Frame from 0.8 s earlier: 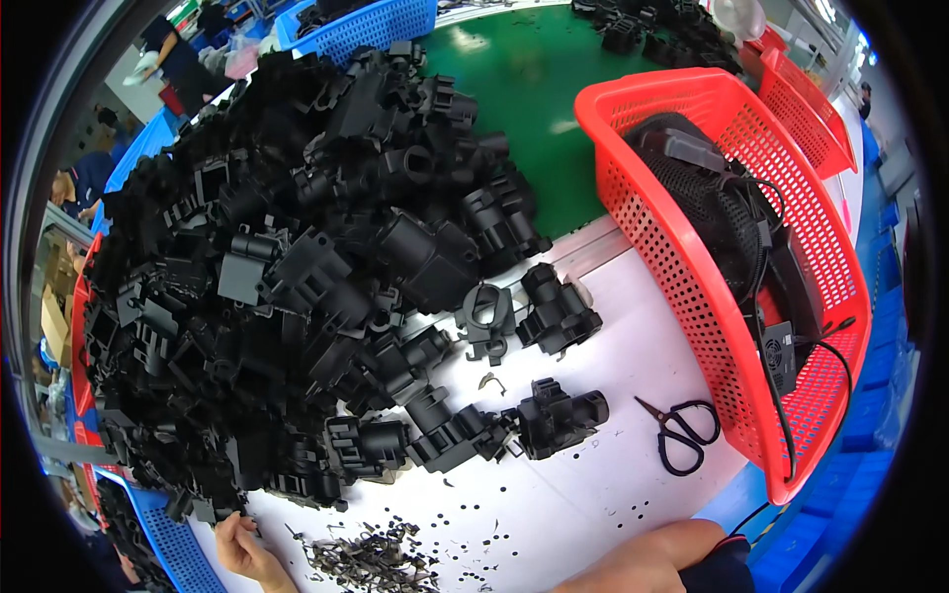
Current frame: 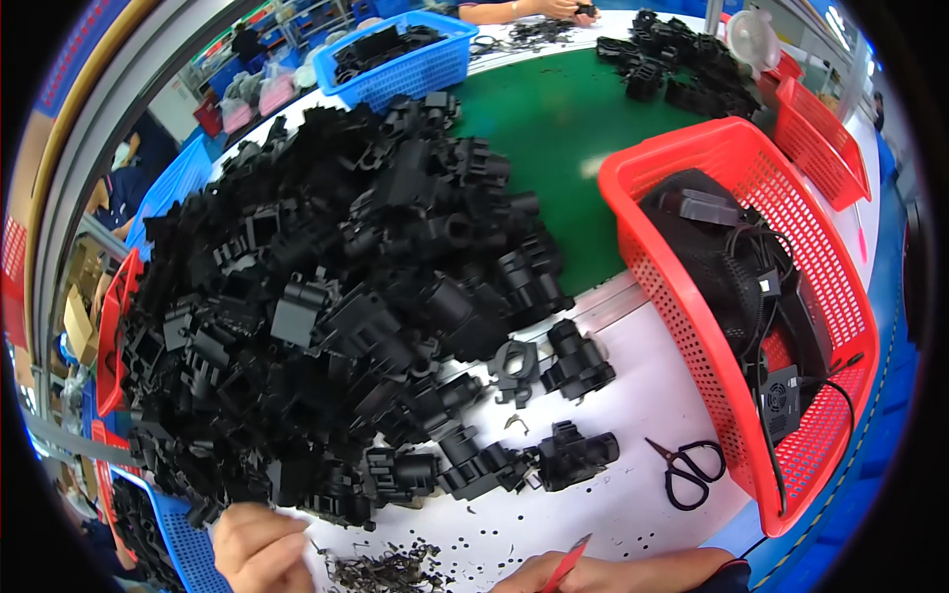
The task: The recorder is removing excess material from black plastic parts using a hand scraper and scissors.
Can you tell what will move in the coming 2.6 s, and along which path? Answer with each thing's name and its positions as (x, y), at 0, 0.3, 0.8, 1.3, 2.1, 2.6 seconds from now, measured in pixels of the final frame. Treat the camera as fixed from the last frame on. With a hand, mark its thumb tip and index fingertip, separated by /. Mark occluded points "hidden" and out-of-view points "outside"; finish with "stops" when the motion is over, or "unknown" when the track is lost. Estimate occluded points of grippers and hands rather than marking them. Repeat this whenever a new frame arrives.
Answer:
black plastic housing part: (466, 313) (496, 304) (533, 293) (450, 294) outside outside
red hand scraper: (565, 566) (524, 572) (486, 588) (478, 534) (514, 590) outside
left hand: (293, 532)/(304, 533) (552, 310)/(575, 257) (531, 298)/(563, 243) (421, 286)/(406, 259) outside outside/(369, 589)
right hand: outside outside outside (448, 581)/(430, 569) outside/(463, 590) outside

